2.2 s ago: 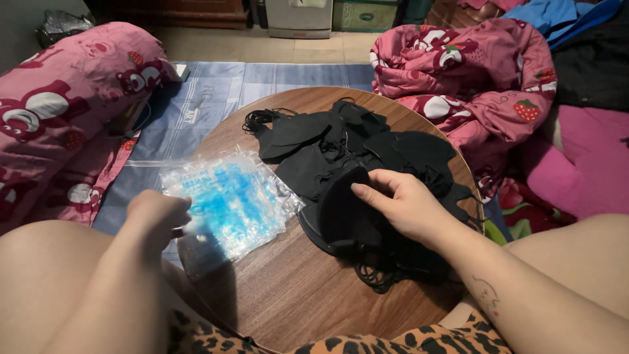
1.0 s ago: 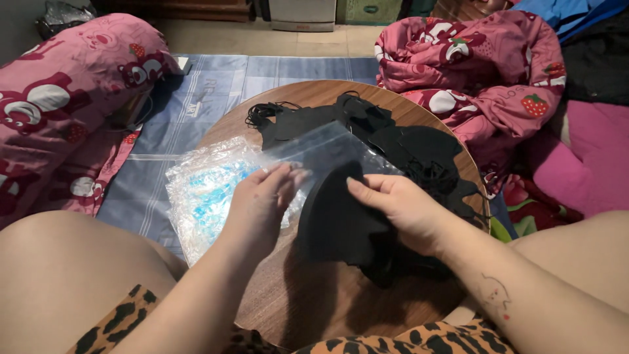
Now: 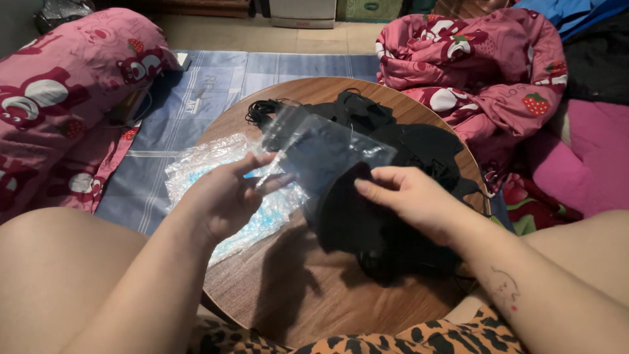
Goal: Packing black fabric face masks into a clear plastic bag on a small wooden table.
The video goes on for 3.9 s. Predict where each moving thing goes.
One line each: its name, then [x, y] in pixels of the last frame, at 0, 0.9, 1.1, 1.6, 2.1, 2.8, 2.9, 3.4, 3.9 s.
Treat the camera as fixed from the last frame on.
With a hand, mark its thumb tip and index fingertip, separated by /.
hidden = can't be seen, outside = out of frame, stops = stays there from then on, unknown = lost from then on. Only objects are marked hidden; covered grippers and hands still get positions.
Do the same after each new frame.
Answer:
stack of black face masks: [356, 216] [348, 220] [350, 225] [378, 217] [379, 207] [361, 199] [348, 199] [351, 203] [343, 172]
clear plastic bag: [319, 155] [354, 169] [355, 163] [333, 151] [340, 165] [373, 194] [368, 199] [359, 198] [346, 169]
left hand: [254, 152]/[275, 158] [330, 184]/[339, 173] [341, 187]/[346, 156] [372, 214]/[376, 181] [377, 218]/[381, 182] [326, 174]/[326, 163] [310, 172]/[307, 170] [333, 179]/[338, 195] [344, 177]/[346, 189]
right hand: [349, 187]/[351, 195] [348, 202]/[339, 181] [352, 194]/[344, 185] [381, 160]/[372, 167] [358, 183]/[349, 170] [346, 186]/[353, 175] [347, 191]/[352, 183] [371, 168]/[370, 186] [369, 157]/[365, 163]

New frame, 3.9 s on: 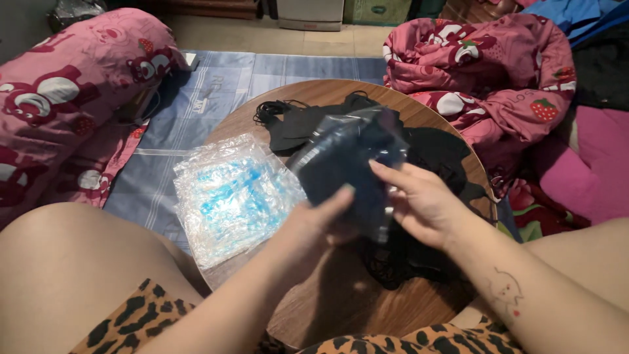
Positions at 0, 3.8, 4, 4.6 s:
left hand: [351, 180]/[352, 192] [328, 217]/[338, 232] [327, 218]/[336, 234] [332, 207]/[335, 221]
right hand: [376, 160]/[371, 166] [580, 150]/[581, 158] [473, 155]/[479, 147] [385, 213]/[378, 195]

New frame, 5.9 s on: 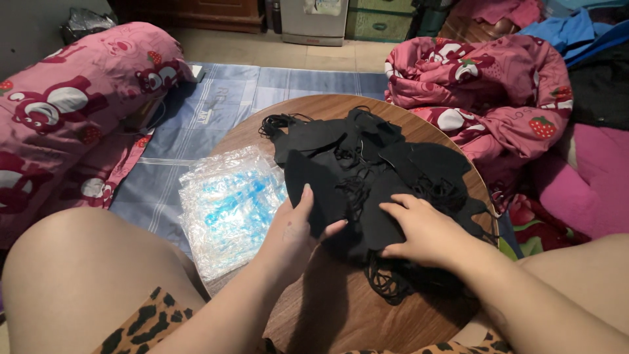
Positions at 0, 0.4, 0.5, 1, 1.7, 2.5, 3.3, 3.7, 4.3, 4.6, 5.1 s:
black fabric face mask: [316, 192] [319, 193] [325, 197] [352, 217] [357, 216] [357, 218] [338, 204] [310, 193] [322, 196] [339, 201] [361, 218]
black fabric face mask: [386, 211] [392, 207] [387, 190] [365, 212] hidden hidden hidden hidden hidden hidden hidden
black fabric face mask: hidden hidden hidden hidden hidden hidden hidden [389, 211] [401, 200] [378, 200] [370, 218]
left hand: [309, 171]/[319, 182] [315, 177]/[323, 188] [323, 181]/[332, 193] [350, 198]/[369, 200] [361, 207]/[371, 225] [362, 211]/[372, 232] [328, 185]/[332, 207] [301, 180]/[308, 199] [317, 185]/[324, 204] [347, 187]/[361, 212] [361, 205]/[376, 217]
right hand: [384, 255]/[383, 208] [396, 187]/[398, 183] [404, 165]/[406, 167] [368, 193]/[368, 176] [364, 198]/[370, 192] [361, 204]/[369, 195] [375, 210]/[385, 205] [382, 258]/[382, 202] [405, 179]/[407, 177] [392, 174]/[395, 167] [368, 193]/[365, 176]

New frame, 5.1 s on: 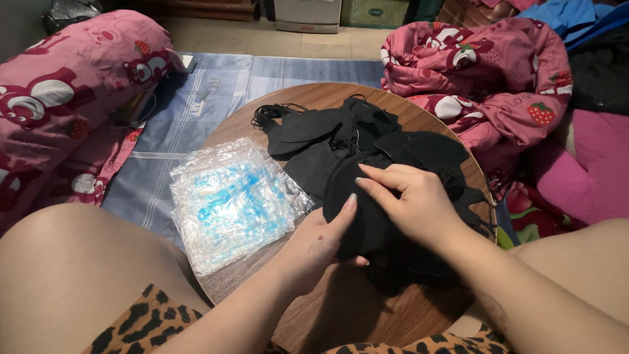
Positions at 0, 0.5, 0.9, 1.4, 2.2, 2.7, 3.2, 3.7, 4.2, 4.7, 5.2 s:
black fabric face mask: [356, 211] [355, 214] [355, 215] [354, 215] [318, 188] [318, 188] [319, 190] [320, 193] stops
black fabric face mask: hidden hidden hidden hidden [384, 199] [386, 198] [385, 198] [382, 207] [380, 218] [382, 211] [396, 169]
left hand: [355, 198]/[372, 209] [357, 201]/[368, 215] [355, 203]/[364, 223] [363, 223]/[362, 236] [307, 169]/[319, 193] [307, 170]/[322, 195] [308, 171]/[323, 196] [310, 171]/[323, 197] [313, 173]/[325, 200] [316, 175]/[327, 201] [320, 170]/[335, 197]
right hand: [363, 185]/[360, 168] [359, 189]/[358, 174] [356, 192]/[359, 176] [339, 205]/[330, 180] [382, 250]/[381, 191] [398, 225]/[390, 198] [399, 229]/[391, 200] [385, 242]/[386, 199] [383, 276]/[374, 211] [382, 249]/[376, 217] [398, 181]/[396, 148]

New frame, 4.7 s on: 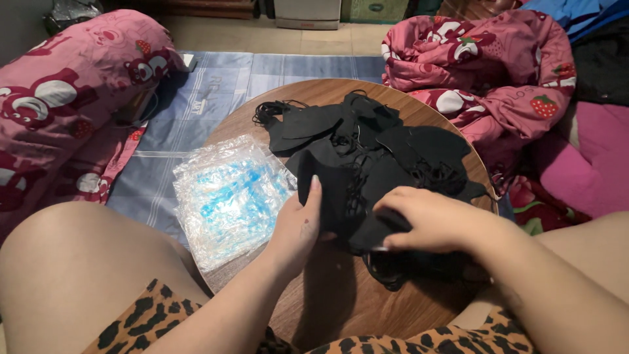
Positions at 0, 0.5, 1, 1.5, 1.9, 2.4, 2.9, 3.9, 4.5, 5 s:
black fabric face mask: [326, 192] [326, 190] [338, 196] [357, 206] [360, 206] [357, 211] [337, 186] [315, 179] [323, 186] [336, 194]
black fabric face mask: [383, 206] [398, 164] [373, 196] [367, 206] hidden hidden hidden hidden hidden hidden
black fabric face mask: hidden hidden hidden hidden hidden hidden hidden [388, 205] [405, 169] [369, 199]
left hand: [317, 171]/[328, 196] [321, 166]/[337, 193] [355, 172]/[360, 199] [367, 189]/[371, 213] [361, 190]/[366, 216] [364, 210]/[359, 229] [323, 164]/[338, 195] [306, 161]/[324, 188] [319, 167]/[332, 194] [355, 172]/[359, 202]
right hand: [384, 244]/[378, 212] [400, 176]/[397, 143] [402, 192]/[371, 156] [387, 194]/[361, 170] [380, 164]/[371, 157] [350, 190]/[339, 171] [379, 193]/[376, 172] [384, 272]/[383, 196] [396, 150]/[405, 153] [369, 176]/[365, 149]

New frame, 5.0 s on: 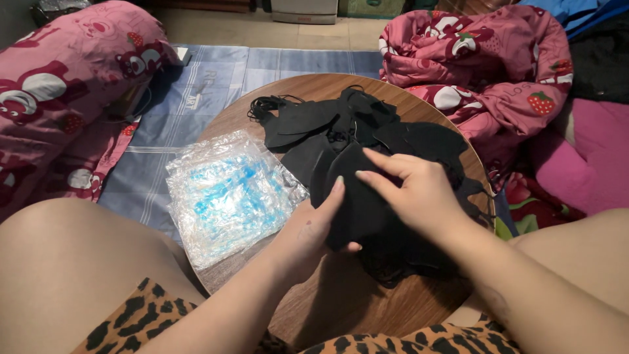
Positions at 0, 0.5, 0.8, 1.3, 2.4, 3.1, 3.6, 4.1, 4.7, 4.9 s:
black fabric face mask: [332, 192] [353, 205] [353, 206] [355, 208] [339, 189] [323, 182] stops
left hand: [351, 170]/[356, 200] [361, 184]/[367, 213] [364, 185]/[368, 217] [353, 198]/[352, 212] [326, 167]/[337, 196] [318, 165]/[330, 195] [318, 167]/[330, 196] stops
right hand: [365, 173]/[362, 147] [359, 177]/[352, 157] [361, 178]/[355, 161] [347, 185]/[356, 134] [373, 195]/[372, 170] [389, 265]/[393, 192] [401, 249]/[392, 202] [397, 256]/[388, 199] [397, 219]/[392, 217] [398, 221]/[400, 218]

